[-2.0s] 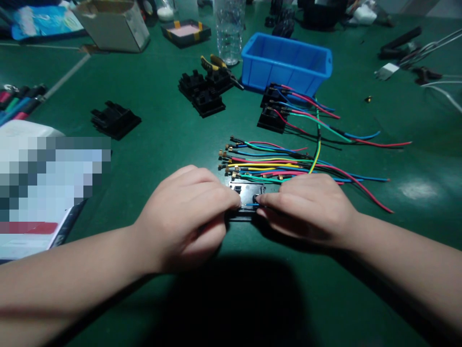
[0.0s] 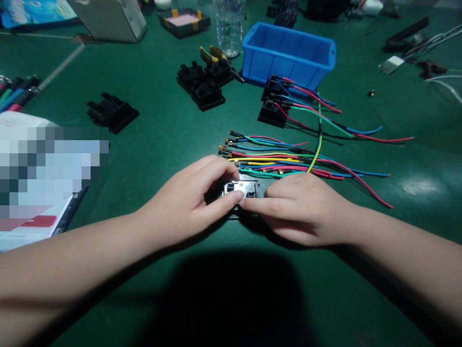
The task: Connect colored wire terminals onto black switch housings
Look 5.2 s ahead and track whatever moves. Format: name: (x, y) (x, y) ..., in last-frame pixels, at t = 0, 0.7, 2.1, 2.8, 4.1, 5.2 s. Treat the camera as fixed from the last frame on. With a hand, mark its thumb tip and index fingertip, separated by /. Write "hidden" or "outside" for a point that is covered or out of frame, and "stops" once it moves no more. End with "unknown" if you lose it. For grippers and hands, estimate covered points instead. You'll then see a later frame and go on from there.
right hand: (267, 218)/(240, 208) (266, 217)/(249, 208) (266, 224)/(269, 230) (261, 215)/(269, 220) (265, 221)/(241, 212) (263, 212)/(247, 200)

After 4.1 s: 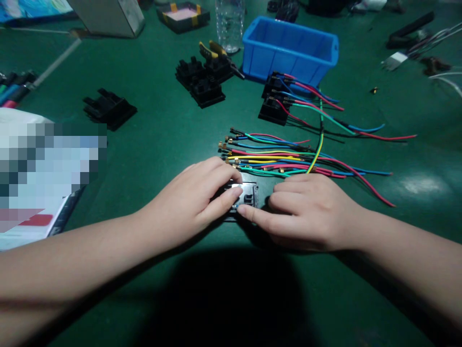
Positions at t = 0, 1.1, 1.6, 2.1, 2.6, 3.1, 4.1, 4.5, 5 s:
left hand: (244, 189)/(240, 189) (240, 188)/(242, 189) (242, 191)/(241, 191) (243, 193)/(241, 191) (241, 192)/(241, 191) (241, 192)/(240, 192) (247, 200)/(240, 194) (247, 200)/(241, 194) (242, 192)/(241, 193)
right hand: (265, 220)/(241, 210) (263, 211)/(247, 199) (269, 201)/(252, 198) (272, 197)/(257, 195) (278, 197)/(258, 196) (272, 199)/(261, 205) (263, 217)/(261, 217) (268, 215)/(254, 215) (268, 215)/(257, 216)

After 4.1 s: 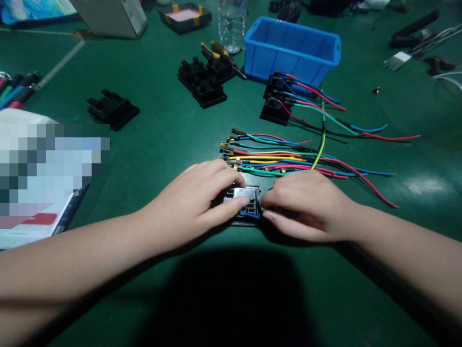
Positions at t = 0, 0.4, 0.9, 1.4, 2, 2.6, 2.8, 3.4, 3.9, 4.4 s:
left hand: (249, 200)/(242, 195) (250, 200)/(243, 194) (244, 192)/(243, 193) (242, 182)/(243, 189) (250, 201)/(244, 194) (247, 194)/(243, 190) (250, 203)/(243, 193) (249, 202)/(244, 193) (233, 177)/(232, 174) (229, 177)/(231, 174)
right hand: (265, 217)/(263, 218) (270, 215)/(256, 215) (271, 215)/(259, 217) (271, 213)/(258, 214) (270, 212)/(256, 212) (271, 210)/(258, 213) (272, 199)/(262, 201) (270, 176)/(269, 178) stops

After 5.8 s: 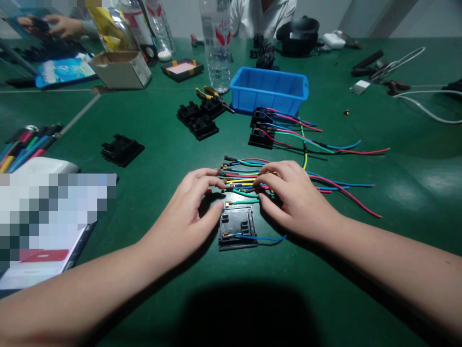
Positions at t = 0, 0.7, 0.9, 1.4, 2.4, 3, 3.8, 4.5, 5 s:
left hand: (223, 199)/(225, 189) (224, 199)/(228, 189) (224, 199)/(228, 190) (220, 198)/(221, 184) (219, 196)/(221, 183) (219, 196)/(224, 189) (218, 200)/(222, 196) (221, 199)/(229, 188) (221, 201)/(228, 199)
right hand: (261, 193)/(255, 188) (262, 194)/(256, 188) (261, 195)/(253, 184) (261, 194)/(252, 186) (261, 194)/(253, 188) (261, 195)/(252, 184) (261, 199)/(253, 195) (260, 203)/(248, 196) (260, 205)/(248, 199)

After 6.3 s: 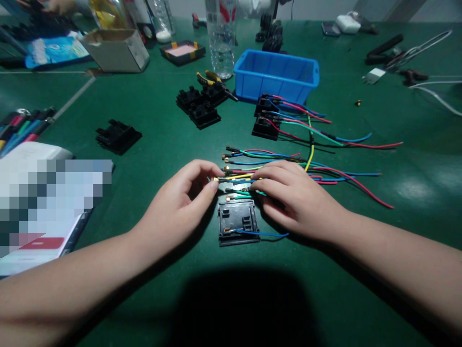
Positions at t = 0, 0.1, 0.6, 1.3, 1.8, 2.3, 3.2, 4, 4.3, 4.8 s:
blue wire with brass terminal: (244, 180) (242, 178) (230, 173) (227, 173) (239, 181) (245, 189) (247, 186) hidden hidden hidden
yellow-green wire with brass terminal: (243, 176) (243, 176) (243, 176) (243, 176) (243, 176) (243, 176) (243, 176) (243, 176) (249, 178) (271, 182)
left hand: (220, 182)/(223, 178) (218, 180)/(221, 176) (194, 162)/(198, 165) (188, 157)/(192, 162) (207, 171)/(209, 175) (221, 183)/(222, 184) (218, 191)/(222, 182) (219, 194)/(223, 192) stops
right hand: (262, 200)/(249, 194) (262, 200)/(250, 194) (262, 201)/(250, 194) (269, 197)/(256, 197) (270, 195)/(258, 202) (266, 200)/(258, 204) (268, 197)/(258, 203) (262, 196)/(256, 193) (261, 194)/(257, 192) (271, 192)/(271, 192)

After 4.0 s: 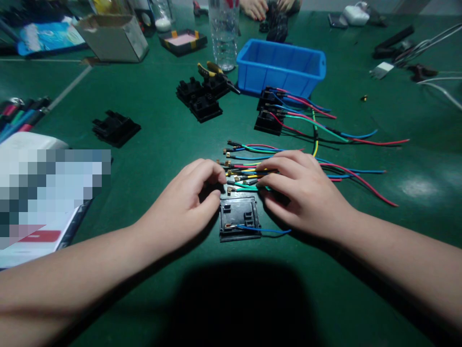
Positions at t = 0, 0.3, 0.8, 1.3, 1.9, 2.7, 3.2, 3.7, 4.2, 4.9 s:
yellow-green wire with brass terminal: (250, 173) (251, 173) (276, 177) (337, 183) (276, 212) (271, 214) (278, 210) (259, 194) (269, 179) (268, 177)
left hand: (220, 189)/(224, 187) (221, 188)/(223, 187) (223, 188)/(224, 186) (224, 188)/(226, 187) (229, 190)/(239, 172) (227, 183)/(232, 171) (227, 181)/(229, 181) (212, 166)/(214, 166) (220, 173)/(221, 171) (227, 182)/(229, 181)
right hand: (264, 192)/(258, 189) (264, 190)/(259, 188) (275, 187)/(275, 188) (310, 187)/(323, 202) (280, 225)/(276, 231) (281, 233)/(276, 238) (285, 216)/(276, 220) (270, 207)/(270, 208) (271, 191)/(276, 195) (270, 184)/(270, 184)

